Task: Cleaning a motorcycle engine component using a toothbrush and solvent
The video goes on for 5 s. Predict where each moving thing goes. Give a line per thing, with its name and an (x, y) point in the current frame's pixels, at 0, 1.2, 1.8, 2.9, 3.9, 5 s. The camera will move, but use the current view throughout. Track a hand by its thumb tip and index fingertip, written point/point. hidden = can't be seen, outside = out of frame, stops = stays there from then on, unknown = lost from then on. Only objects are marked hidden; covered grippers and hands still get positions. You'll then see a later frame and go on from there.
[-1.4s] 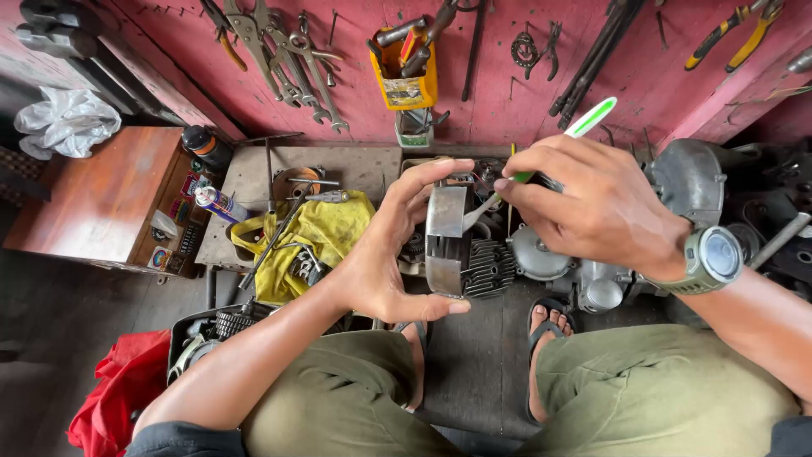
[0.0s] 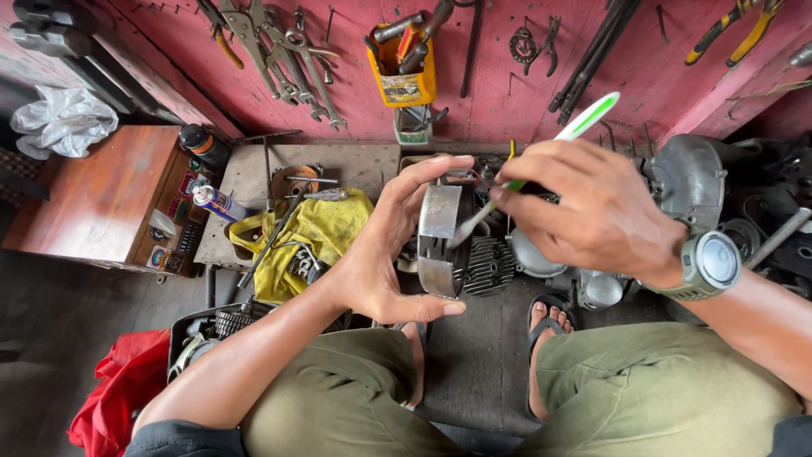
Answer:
green and white toothbrush: (530, 171) (522, 182) (524, 181) (531, 175) (534, 185) (528, 191)
right hand: (507, 202)/(497, 192) (504, 212)/(489, 207) (508, 208)/(493, 205) (503, 190)/(502, 184) (511, 205)/(513, 209) (505, 203)/(504, 203)

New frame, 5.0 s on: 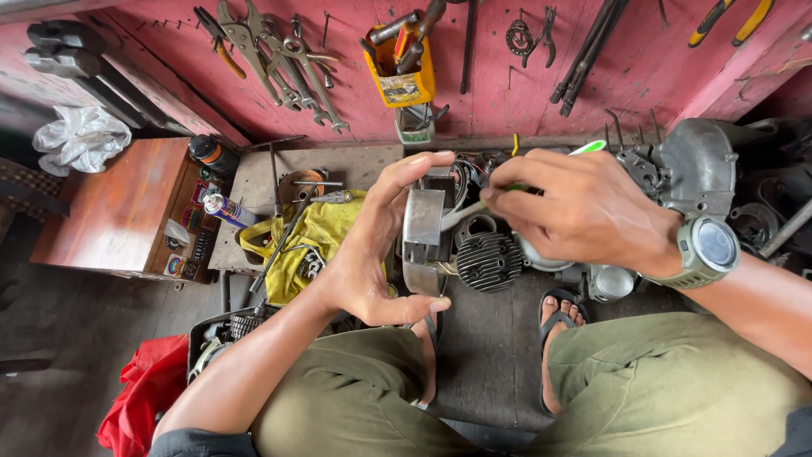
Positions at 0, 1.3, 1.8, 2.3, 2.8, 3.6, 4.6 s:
round metal clutch housing: (425, 234) (420, 231) (418, 230) (416, 231) (415, 222) (421, 225) (416, 220)
green and white toothbrush: (520, 187) (524, 185) (511, 205) (529, 173) (519, 182) (522, 176) (518, 197)
left hand: (442, 304)/(426, 169) (435, 299)/(420, 160) (433, 300)/(419, 158) (432, 302)/(419, 159) (413, 303)/(414, 148) (402, 282)/(433, 160) (403, 276)/(430, 149)
right hand: (498, 200)/(497, 200) (499, 203)/(493, 199) (496, 221)/(484, 217) (519, 176)/(516, 169) (502, 185)/(498, 178) (499, 192)/(496, 190) (487, 219)/(486, 212)

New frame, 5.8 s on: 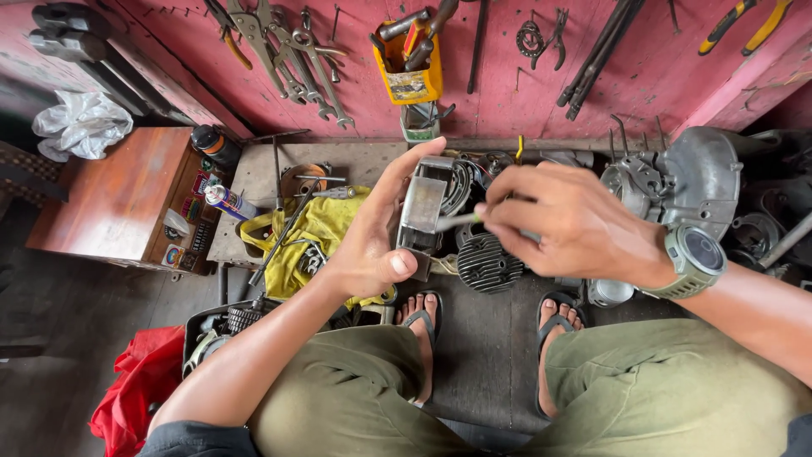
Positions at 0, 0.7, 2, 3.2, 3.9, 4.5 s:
green and white toothbrush: (520, 208) (507, 222) (513, 208) (506, 216) (508, 218) (524, 202)
left hand: (404, 264)/(439, 144) (399, 273)/(438, 147) (384, 264)/(439, 146) (374, 262)/(434, 148) (390, 271)/(441, 150) (386, 270)/(441, 149)

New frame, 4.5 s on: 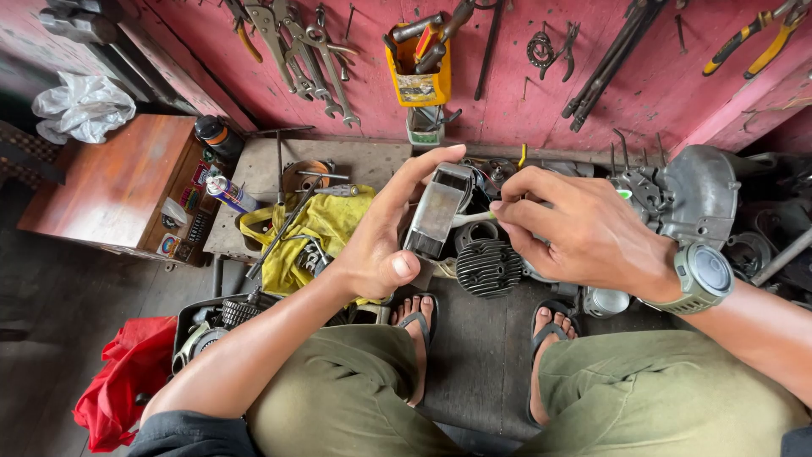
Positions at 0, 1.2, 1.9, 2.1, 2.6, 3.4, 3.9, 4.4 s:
green and white toothbrush: (533, 208) (522, 223) (527, 217) (528, 218) (524, 212) (531, 202) (516, 220) (530, 200)
left hand: (405, 265)/(458, 152) (405, 266)/(459, 157) (401, 264)/(468, 163) (400, 263)/(466, 163) (399, 259)/(466, 162) (404, 256)/(469, 164) (411, 254)/(472, 167) (417, 260)/(476, 170)
right hand: (506, 216)/(509, 219) (503, 237)/(504, 236) (507, 232)/(498, 222) (508, 231)/(498, 223) (504, 227)/(495, 223) (514, 216)/(503, 213) (498, 240)/(485, 235) (507, 220)/(495, 213)

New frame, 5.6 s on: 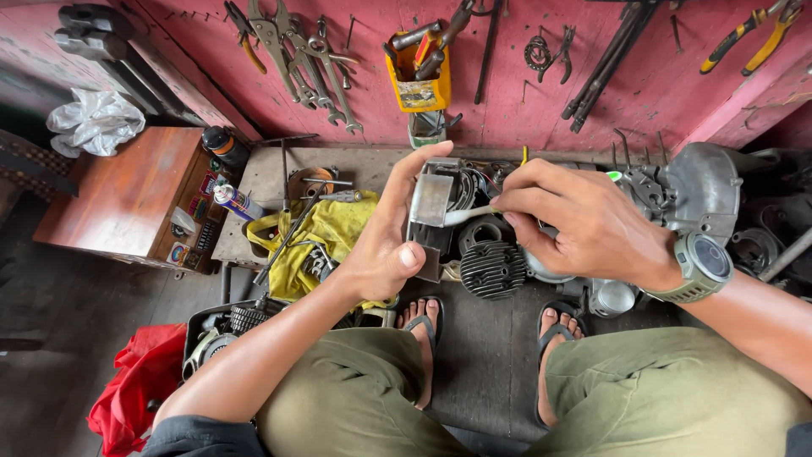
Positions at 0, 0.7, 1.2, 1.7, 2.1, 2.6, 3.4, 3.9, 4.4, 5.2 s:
green and white toothbrush: (530, 199) (534, 197) (522, 231) (525, 225) (528, 226) (532, 229) (531, 215) (533, 214) (534, 219) (540, 235)
left hand: (414, 253)/(448, 147) (423, 264)/(439, 148) (451, 303)/(414, 162) (455, 295)/(410, 170) (456, 301)/(409, 172) (454, 302)/(410, 173) (443, 295)/(401, 157) (444, 296)/(413, 157) (444, 289)/(415, 150) (435, 279)/(434, 175)
right hand: (509, 213)/(495, 204) (509, 213)/(495, 208) (504, 240)/(499, 228) (511, 229)/(504, 229) (530, 232)/(510, 229) (538, 243)/(515, 234) (517, 223)/(517, 216) (520, 216)/(513, 215) (521, 222)/(519, 222) (519, 242)/(527, 241)

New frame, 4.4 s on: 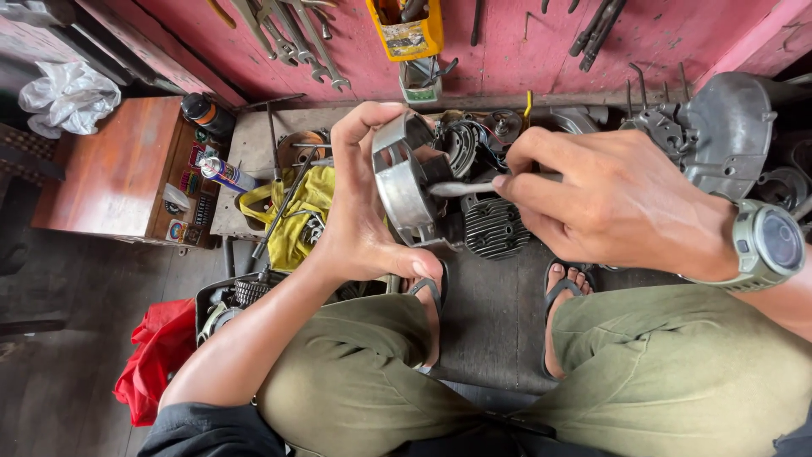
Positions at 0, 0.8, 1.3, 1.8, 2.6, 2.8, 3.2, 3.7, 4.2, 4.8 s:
round metal clutch housing: (414, 180) (417, 205) (417, 208) (419, 210) (417, 212) (419, 212) (425, 209) (445, 200) stops
green and white toothbrush: (535, 183) (543, 201) (543, 191) (541, 195) (550, 217) (558, 226) (553, 215) (560, 203) (565, 206) (569, 210)
left hand: (432, 275)/(391, 112) (419, 267)/(417, 140) (411, 272)/(418, 140) (413, 273)/(420, 143) (403, 273)/(428, 140) (404, 274)/(429, 140) (422, 258)/(436, 143) (452, 221)/(452, 145) (456, 234)/(460, 151) (454, 234)/(456, 151)
right hand: (521, 188)/(519, 188) (519, 210)/(528, 209) (523, 199)/(525, 197) (519, 206)/(523, 202) (524, 226)/(524, 224) (529, 237)/(525, 236) (526, 231)/(526, 223) (538, 222)/(541, 220) (537, 232)/(537, 217) (532, 228)/(530, 221)

